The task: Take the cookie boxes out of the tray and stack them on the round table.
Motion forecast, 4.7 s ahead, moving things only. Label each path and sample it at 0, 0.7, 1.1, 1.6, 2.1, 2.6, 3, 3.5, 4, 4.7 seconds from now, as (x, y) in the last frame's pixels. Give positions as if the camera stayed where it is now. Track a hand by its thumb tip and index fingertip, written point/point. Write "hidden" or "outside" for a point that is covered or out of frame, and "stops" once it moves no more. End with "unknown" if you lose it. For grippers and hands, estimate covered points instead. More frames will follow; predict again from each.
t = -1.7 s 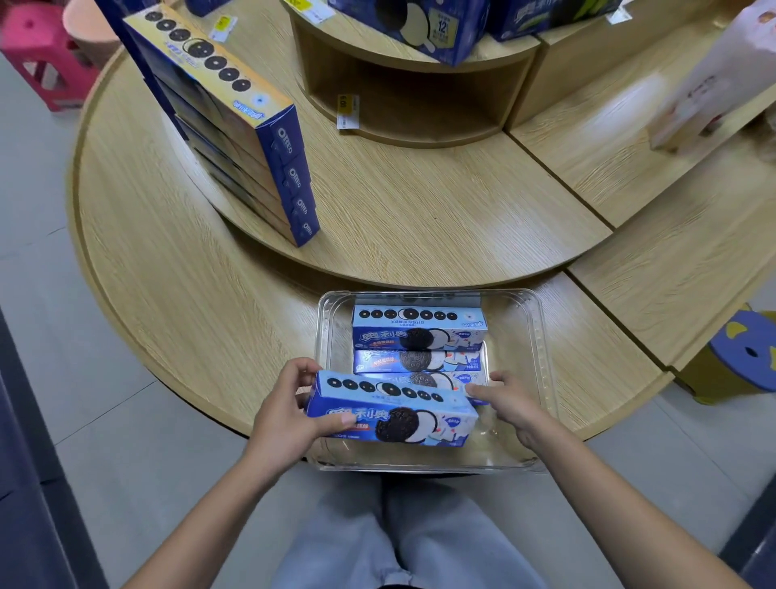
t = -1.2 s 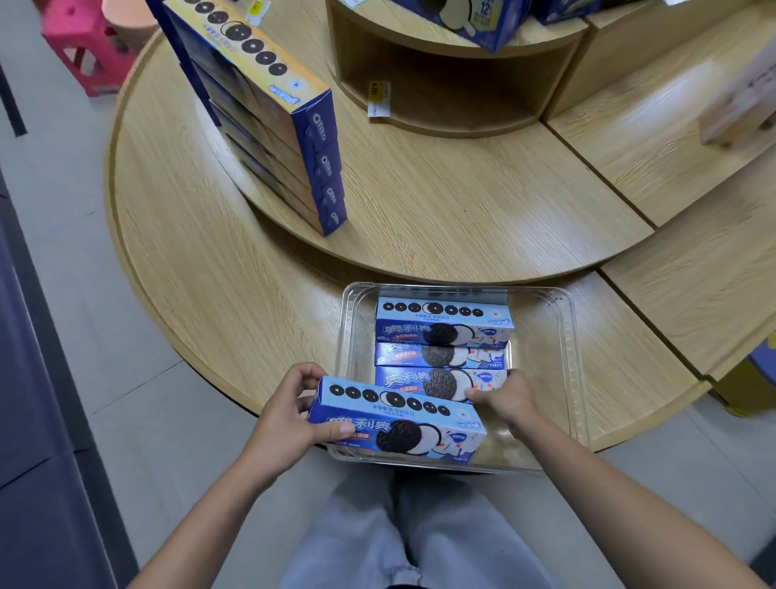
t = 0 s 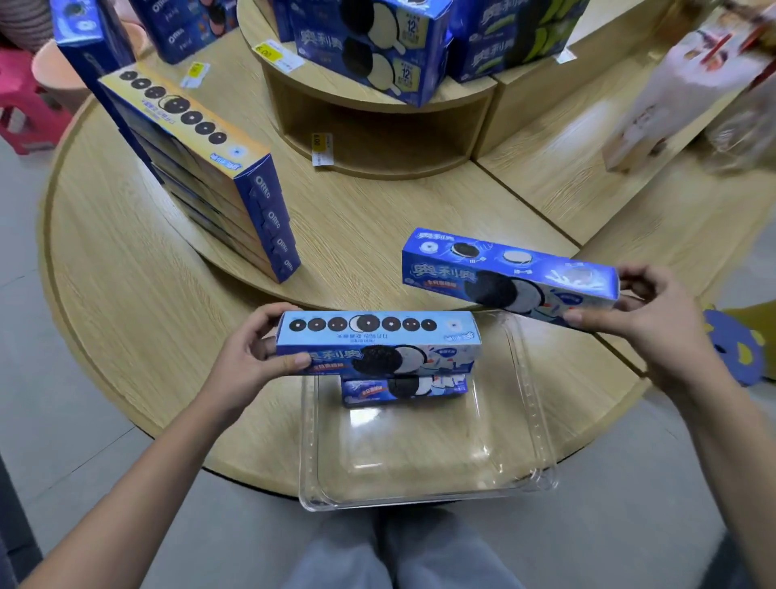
blue Oreo cookie box: (378, 341) (418, 285) (411, 289) (396, 294) (404, 291) stops
blue Oreo cookie box: (509, 276) (444, 215) (423, 230) (403, 243) (407, 250) (416, 264) stops
blue Oreo cookie box: (404, 389) (404, 389) (404, 389) (404, 389) (404, 389) (404, 389) (404, 388) (407, 389) (412, 397) (411, 404)
blue Oreo cookie box: (404, 350) (404, 350) (404, 350) (404, 350) (404, 350) (404, 350) (404, 350) (405, 354) (416, 346) (426, 322)
left hand: (309, 359)/(305, 316) (366, 284)/(359, 252) (361, 291)/(352, 254) (339, 297)/(333, 263) (345, 295)/(338, 261) (339, 331)/(316, 298) (386, 411)/(360, 389) (379, 388)/(344, 376) (389, 407)/(349, 387) (358, 439)/(339, 387)
right hand: (567, 318)/(605, 273) (493, 274)/(517, 232) (471, 285)/(490, 243) (453, 295)/(469, 244) (462, 290)/(472, 232) (470, 312)/(495, 261) (440, 382)/(463, 343) (443, 374)/(459, 339) (454, 363)/(473, 327) (479, 348)/(496, 299)

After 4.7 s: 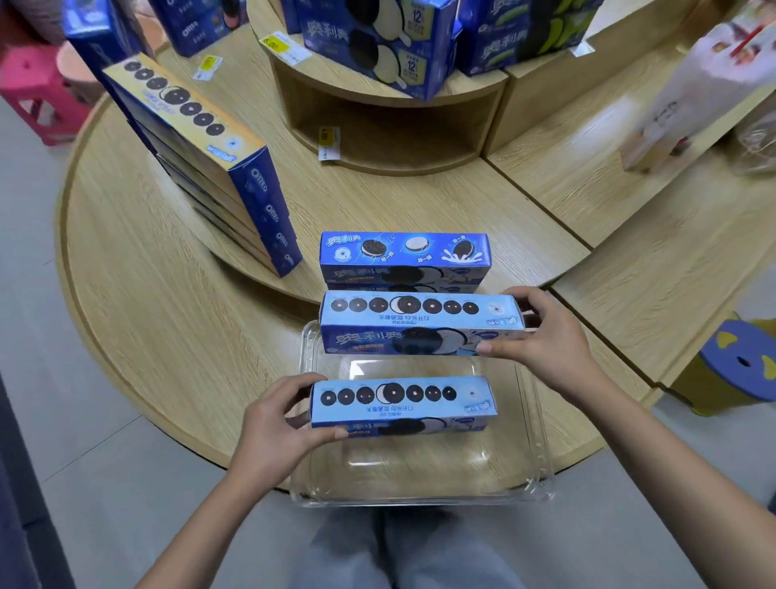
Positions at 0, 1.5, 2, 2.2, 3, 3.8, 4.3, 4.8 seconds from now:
blue Oreo cookie box: (404, 404) (399, 187) (404, 194) (409, 193) (411, 200) stops
blue Oreo cookie box: (422, 322) (416, 244) (412, 248) (412, 246) (410, 249) (409, 249) stops
left hand: (348, 438)/(331, 384) (325, 217)/(300, 162) (331, 219)/(302, 161) (333, 217)/(301, 152) (326, 242)/(318, 204) (329, 243)/(325, 207) (320, 384)/(298, 350) (320, 410)/(308, 401)
right hand: (475, 351)/(496, 300) (467, 254)/(489, 209) (464, 252)/(488, 202) (476, 247)/(495, 187) (493, 245)/(495, 198) (490, 246)/(496, 191) (505, 364)/(532, 337) (507, 389)/(526, 387)

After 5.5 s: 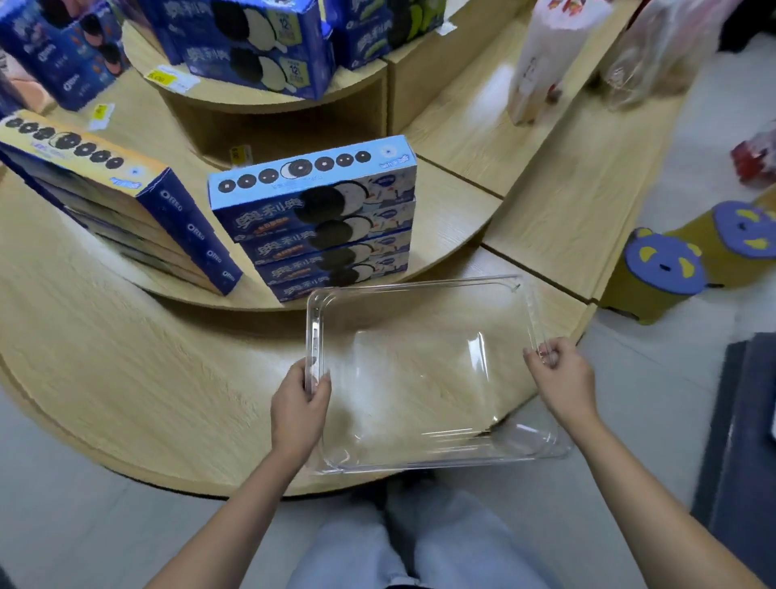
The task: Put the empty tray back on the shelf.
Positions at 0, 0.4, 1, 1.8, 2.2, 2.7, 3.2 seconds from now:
clear plastic tray: (430, 374) (543, 441) outside outside outside outside outside
left hand: (328, 373)/(325, 375) (445, 365)/(442, 363) outside outside outside outside outside
right hand: (532, 351)/(541, 359) (678, 504)/(684, 521) outside outside outside outside outside

